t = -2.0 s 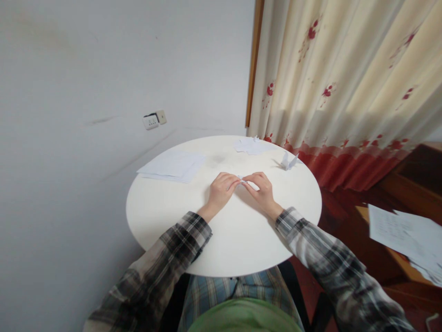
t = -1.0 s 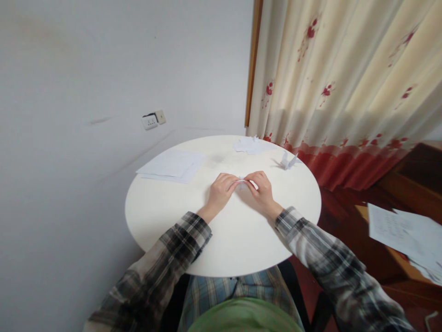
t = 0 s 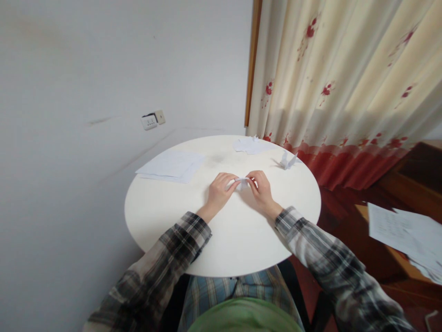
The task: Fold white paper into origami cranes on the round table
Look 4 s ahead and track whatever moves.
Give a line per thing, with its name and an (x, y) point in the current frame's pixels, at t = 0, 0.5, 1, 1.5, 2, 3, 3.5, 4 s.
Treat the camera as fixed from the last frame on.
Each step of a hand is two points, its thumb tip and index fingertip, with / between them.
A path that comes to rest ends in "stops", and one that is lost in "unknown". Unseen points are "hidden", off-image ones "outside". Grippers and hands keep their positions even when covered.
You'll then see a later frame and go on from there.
white paper origami crane: (242, 182) (240, 183) (240, 182) (234, 183) (237, 179) (233, 185) stops
left hand: (240, 183)/(239, 181) (238, 182)/(237, 182) (239, 184)/(239, 178) (234, 178)/(226, 169) (238, 181)/(232, 168) (241, 186)/(245, 179) stops
right hand: (248, 180)/(246, 180) (247, 182)/(245, 178) (247, 179)/(248, 179) (244, 187)/(245, 187) (240, 187)/(244, 190) (237, 195)/(238, 197) stops

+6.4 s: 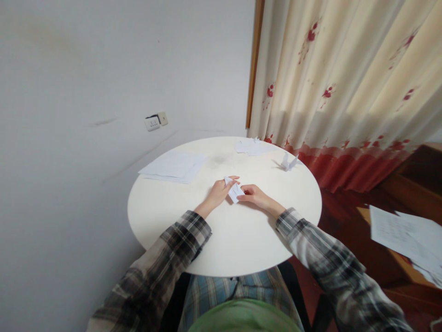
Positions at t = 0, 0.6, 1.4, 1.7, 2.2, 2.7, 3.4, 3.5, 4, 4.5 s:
white paper origami crane: (234, 191) (234, 192) (234, 192) (234, 192) (233, 192) (236, 180) (232, 179) (230, 179) (229, 183) (228, 187)
left hand: (235, 180)/(240, 181) (234, 180)/(239, 179) (232, 179)/(237, 180) (229, 178)/(235, 182) (228, 175)/(233, 183) (227, 174)/(228, 181) (232, 178)/(235, 182) (235, 180)/(237, 180) (231, 179)/(239, 179) (232, 177)/(238, 177)
right hand: (238, 199)/(240, 199) (238, 199)/(241, 199) (239, 199)/(242, 200) (239, 200)/(242, 200) (240, 200)/(242, 200) (245, 182)/(244, 181) (242, 185)/(243, 181) (241, 187)/(241, 184) (239, 192)/(234, 191) (238, 198)/(232, 196)

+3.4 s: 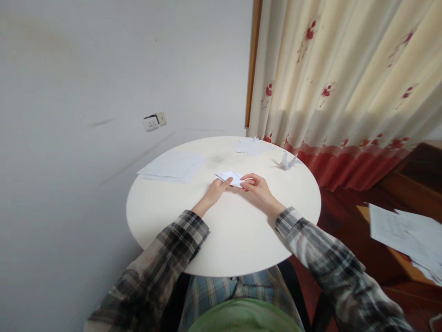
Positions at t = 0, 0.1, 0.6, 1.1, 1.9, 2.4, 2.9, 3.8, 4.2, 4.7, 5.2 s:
white paper origami crane: (231, 179) (229, 179) (228, 183) (227, 187) (229, 188) (230, 189) (229, 189) (228, 189) (229, 188) (233, 179) (227, 185)
left hand: (231, 178)/(234, 181) (234, 179)/(236, 179) (230, 178)/(238, 179) (231, 177)/(237, 177) (233, 180)/(236, 180) (230, 179)/(234, 183) (228, 177)/(232, 183) (223, 173)/(231, 182) (223, 173)/(230, 181) (227, 174)/(228, 181) (227, 176)/(228, 181)
right hand: (241, 184)/(242, 181) (240, 186)/(240, 183) (238, 191)/(233, 190) (237, 197)/(231, 196) (238, 194)/(234, 194) (239, 196)/(235, 196) (240, 195)/(236, 196) (240, 194)/(235, 196) (240, 194)/(236, 195) (245, 186)/(241, 186) (238, 188)/(241, 185)

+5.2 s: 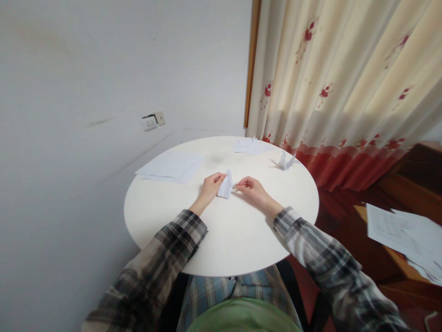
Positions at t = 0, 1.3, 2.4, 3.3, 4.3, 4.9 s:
white paper origami crane: (226, 185) (233, 183) (235, 182) (235, 189) (234, 182) (233, 179)
left hand: (225, 176)/(227, 181) (230, 179)/(230, 176) (232, 184)/(230, 183) (234, 185)/(232, 185) (231, 182)/(229, 182) (232, 179)/(230, 178)
right hand: (237, 188)/(239, 185) (241, 185)/(243, 183) (242, 186)/(242, 184) (240, 185)/(242, 187) (241, 182)/(242, 183) (243, 179)/(244, 181)

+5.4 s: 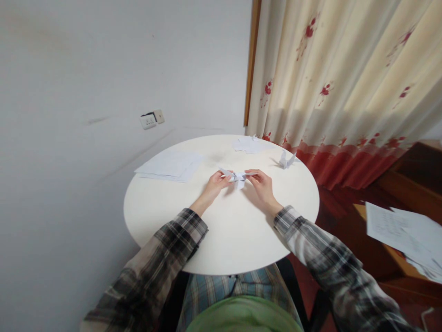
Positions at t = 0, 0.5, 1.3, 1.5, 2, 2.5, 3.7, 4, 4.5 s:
white paper origami crane: (236, 178) (236, 181) (240, 173) (240, 173) (236, 183) (237, 181) (239, 173) (247, 171) (237, 178)
left hand: (232, 176)/(232, 173) (233, 179)/(231, 175) (221, 174)/(217, 175) (222, 174)/(221, 171) (232, 183)/(232, 177) (234, 182)/(233, 179) (229, 177)/(225, 178) (226, 176)/(224, 171) (234, 185)/(235, 179)
right hand: (248, 176)/(246, 174) (246, 179)/(244, 178) (248, 175)/(249, 175) (248, 176)/(249, 175) (242, 182)/(242, 182) (241, 183)/(239, 183) (250, 174)/(249, 173) (252, 173)/(250, 172) (243, 182)/(241, 181)

